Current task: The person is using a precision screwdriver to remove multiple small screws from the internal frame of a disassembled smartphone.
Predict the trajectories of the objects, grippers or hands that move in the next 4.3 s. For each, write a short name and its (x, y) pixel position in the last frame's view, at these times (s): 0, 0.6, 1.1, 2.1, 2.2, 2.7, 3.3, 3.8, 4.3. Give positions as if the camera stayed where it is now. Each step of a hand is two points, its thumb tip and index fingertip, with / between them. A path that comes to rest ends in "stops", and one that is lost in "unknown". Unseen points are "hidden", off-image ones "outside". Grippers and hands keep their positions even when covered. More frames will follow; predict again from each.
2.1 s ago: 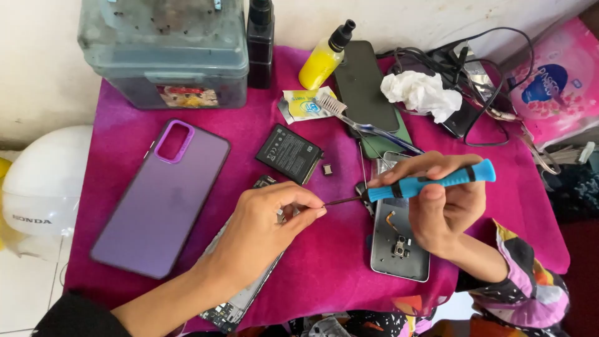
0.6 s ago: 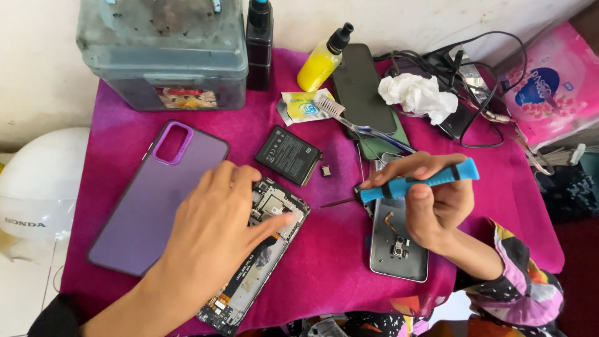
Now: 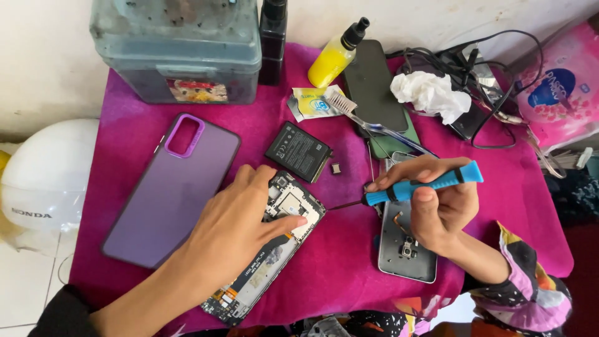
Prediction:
blue precision screwdriver: (404, 190) (406, 205) (400, 205) (391, 214) (387, 209) (388, 220) (383, 227) (386, 224) (389, 222)
left hand: (304, 223)/(276, 186) (302, 222)/(286, 184) (301, 222)/(286, 179) (303, 223)/(284, 179) (302, 223)/(284, 179) (301, 223)/(284, 181) (299, 223)/(289, 176) stops
right hand: (427, 193)/(427, 179) (425, 205)/(428, 197) (418, 207)/(422, 199) (400, 227)/(413, 183) (421, 232)/(393, 190) (408, 256)/(424, 185) (426, 240)/(406, 228) (411, 251)/(410, 229) (379, 230)/(401, 204)

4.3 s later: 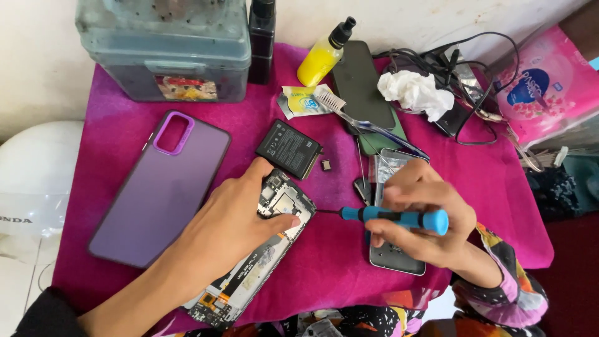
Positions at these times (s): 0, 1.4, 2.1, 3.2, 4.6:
blue precision screwdriver: (381, 216) (376, 218) (373, 216) (374, 220) (372, 226)
right hand: (371, 225)/(393, 198) (414, 230)/(395, 218) (418, 223)/(400, 207) (403, 226)/(388, 223) (365, 241)/(399, 224)

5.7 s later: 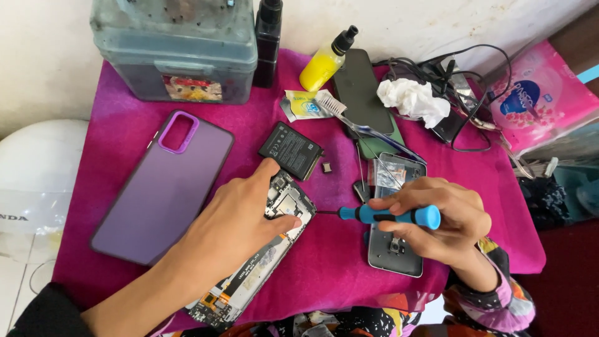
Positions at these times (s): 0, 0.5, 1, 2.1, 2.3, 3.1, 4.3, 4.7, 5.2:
blue precision screwdriver: (376, 214) (372, 225) (380, 221) (375, 222) (375, 223) (398, 196) (384, 215) (372, 231) (372, 228)
disassembled smartphone with exposed internals: (251, 249) (251, 251) (252, 251) (250, 251) (251, 251) (254, 265) stops
left hand: (294, 224)/(280, 183) (294, 224)/(275, 189) (295, 227)/(278, 187) (294, 225)/(278, 188) (294, 224)/(277, 190) (309, 212)/(304, 218) (304, 211)/(300, 192) (304, 211)/(299, 190) (301, 209)/(300, 200)
right hand: (381, 227)/(398, 212) (367, 239)/(397, 219) (382, 242)/(424, 213) (378, 236)/(394, 221) (373, 239)/(397, 220) (436, 203)/(445, 185) (405, 236)/(422, 219) (397, 254)/(391, 232) (396, 282)/(398, 246)

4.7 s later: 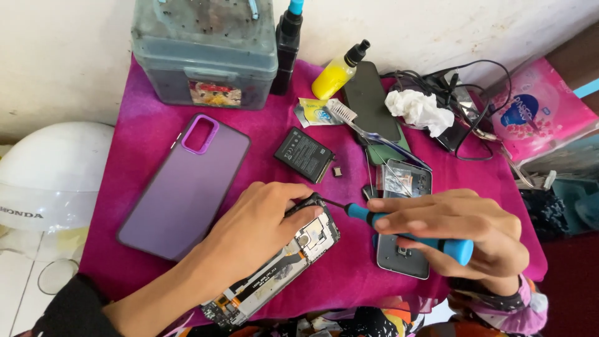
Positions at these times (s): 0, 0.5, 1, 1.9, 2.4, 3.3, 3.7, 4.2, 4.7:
blue precision screwdriver: (391, 226) (391, 223) (393, 209) (394, 218) (394, 210) (405, 201) (402, 202) stops
left hand: (322, 209)/(315, 190) (319, 208)/(316, 200) (317, 199)/(305, 220) (315, 199)/(294, 229) (311, 196)/(291, 229) (312, 198)/(291, 229) (312, 199)/(302, 230) (310, 198)/(292, 232) (306, 199)/(295, 229)
right hand: (413, 248)/(412, 225) (415, 273)/(415, 241) (416, 225)/(424, 207) (419, 241)/(431, 227) (428, 228)/(436, 204) (456, 213)/(468, 182) (453, 211)/(465, 192) (450, 213)/(467, 196) (448, 217)/(471, 204)

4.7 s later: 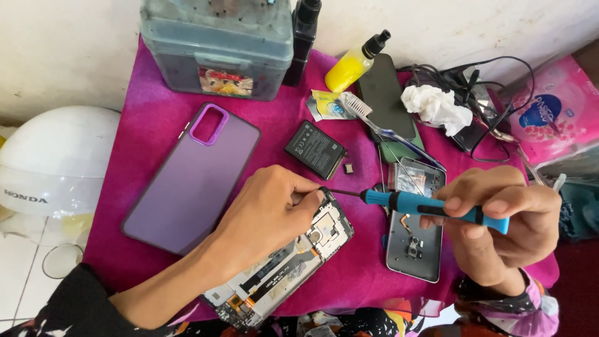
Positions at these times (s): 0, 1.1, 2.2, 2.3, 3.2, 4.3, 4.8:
blue precision screwdriver: (416, 205) (411, 210) (404, 220) (404, 219) (404, 224) stops
disassembled smartphone with exposed internals: (278, 260) (285, 256) (287, 256) (287, 256) (289, 256) (287, 258) (285, 261)
left hand: (316, 197)/(304, 228) (319, 189)/(329, 208) (321, 189)/(333, 206) (321, 191)/(331, 210) (322, 191)/(308, 217) (325, 195)/(335, 204) (325, 198)/(335, 215)
right hand: (469, 223)/(495, 211) (454, 225)/(476, 223) (438, 238)/(465, 239) (435, 236)/(466, 239) (433, 242)/(468, 245) (435, 244)/(471, 245) (442, 238)/(475, 238)

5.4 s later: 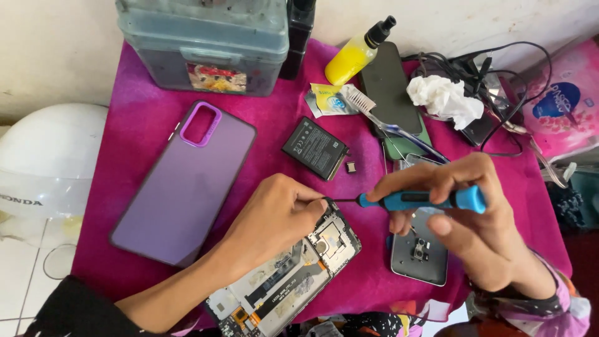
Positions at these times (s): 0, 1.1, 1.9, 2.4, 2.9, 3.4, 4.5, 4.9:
blue precision screwdriver: (407, 200) (396, 194) (384, 185) (385, 189) (384, 212) (386, 191) (389, 193) (387, 196)
left hand: (321, 207)/(332, 208) (324, 205)/(336, 221) (323, 203)/(330, 229) (323, 204)/(331, 226) (322, 205)/(334, 215) (323, 204)/(333, 223) (323, 205)/(331, 227) (323, 205)/(335, 214)
right hand: (432, 213)/(443, 202) (402, 204)/(434, 196) (423, 222)/(400, 143) (427, 217)/(406, 144) (385, 238)/(416, 210) (410, 222)/(393, 177) (415, 205)/(394, 186) (382, 219)/(393, 194)

